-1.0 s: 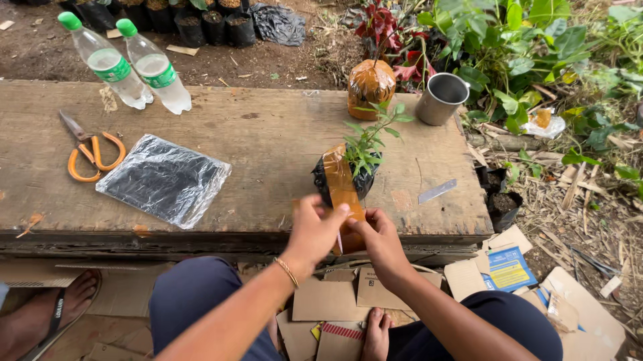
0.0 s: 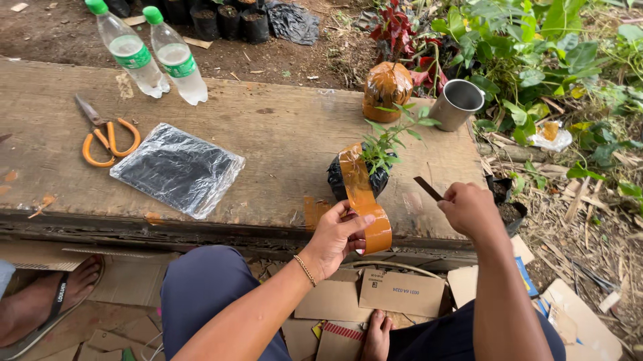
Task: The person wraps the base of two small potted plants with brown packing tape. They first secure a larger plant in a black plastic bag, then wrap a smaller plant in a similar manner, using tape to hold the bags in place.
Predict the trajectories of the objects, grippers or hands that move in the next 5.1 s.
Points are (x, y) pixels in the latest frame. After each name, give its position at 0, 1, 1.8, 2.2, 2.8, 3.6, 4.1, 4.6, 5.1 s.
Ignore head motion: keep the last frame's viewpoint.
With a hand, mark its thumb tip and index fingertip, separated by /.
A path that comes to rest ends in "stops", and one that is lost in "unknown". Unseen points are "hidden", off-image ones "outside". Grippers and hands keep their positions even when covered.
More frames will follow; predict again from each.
roll of brown packing tape: (375, 231) (374, 234) (372, 235) (369, 234) (371, 234) (363, 278) (355, 284) (346, 290) (344, 298)
small green plant in black plastic bag: (362, 172) (362, 172) (362, 172) (362, 172) (359, 173) (360, 172) (363, 169) (347, 184) (350, 184)
thin metal cutter blade: (430, 191) (379, 191) (388, 192) (413, 196) stops
left hand: (369, 217)/(365, 207) (364, 212)/(367, 207) (363, 211)/(365, 211) (364, 210)/(366, 209) (363, 213)/(366, 210) (379, 259)/(377, 260) (375, 281)/(372, 268) (362, 290)/(356, 271) (362, 297)/(356, 275)
right hand: (438, 204)/(446, 200) (396, 196)/(384, 189) (410, 202)/(393, 191) (421, 188)/(416, 170) (345, 191)/(368, 158) (344, 194)/(365, 164) (339, 184)/(368, 172) (348, 215)/(383, 177) (357, 198)/(365, 191)

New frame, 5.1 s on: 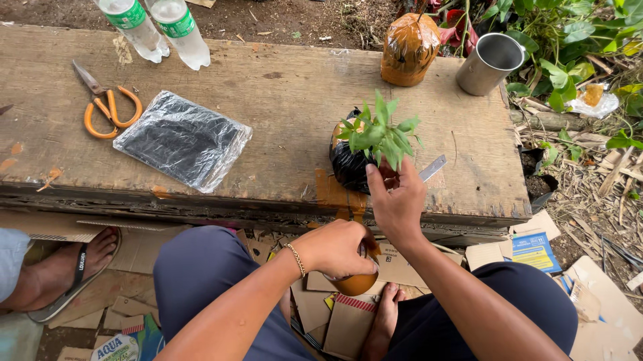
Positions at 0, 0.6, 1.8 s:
roll of brown packing tape: (356, 271) (352, 233) (370, 206)
left hand: (374, 271)/(368, 247) (370, 234)/(374, 208) (345, 184)/(345, 188)
right hand: (369, 167)/(378, 158) (376, 181)/(370, 165) (396, 212)/(384, 188)

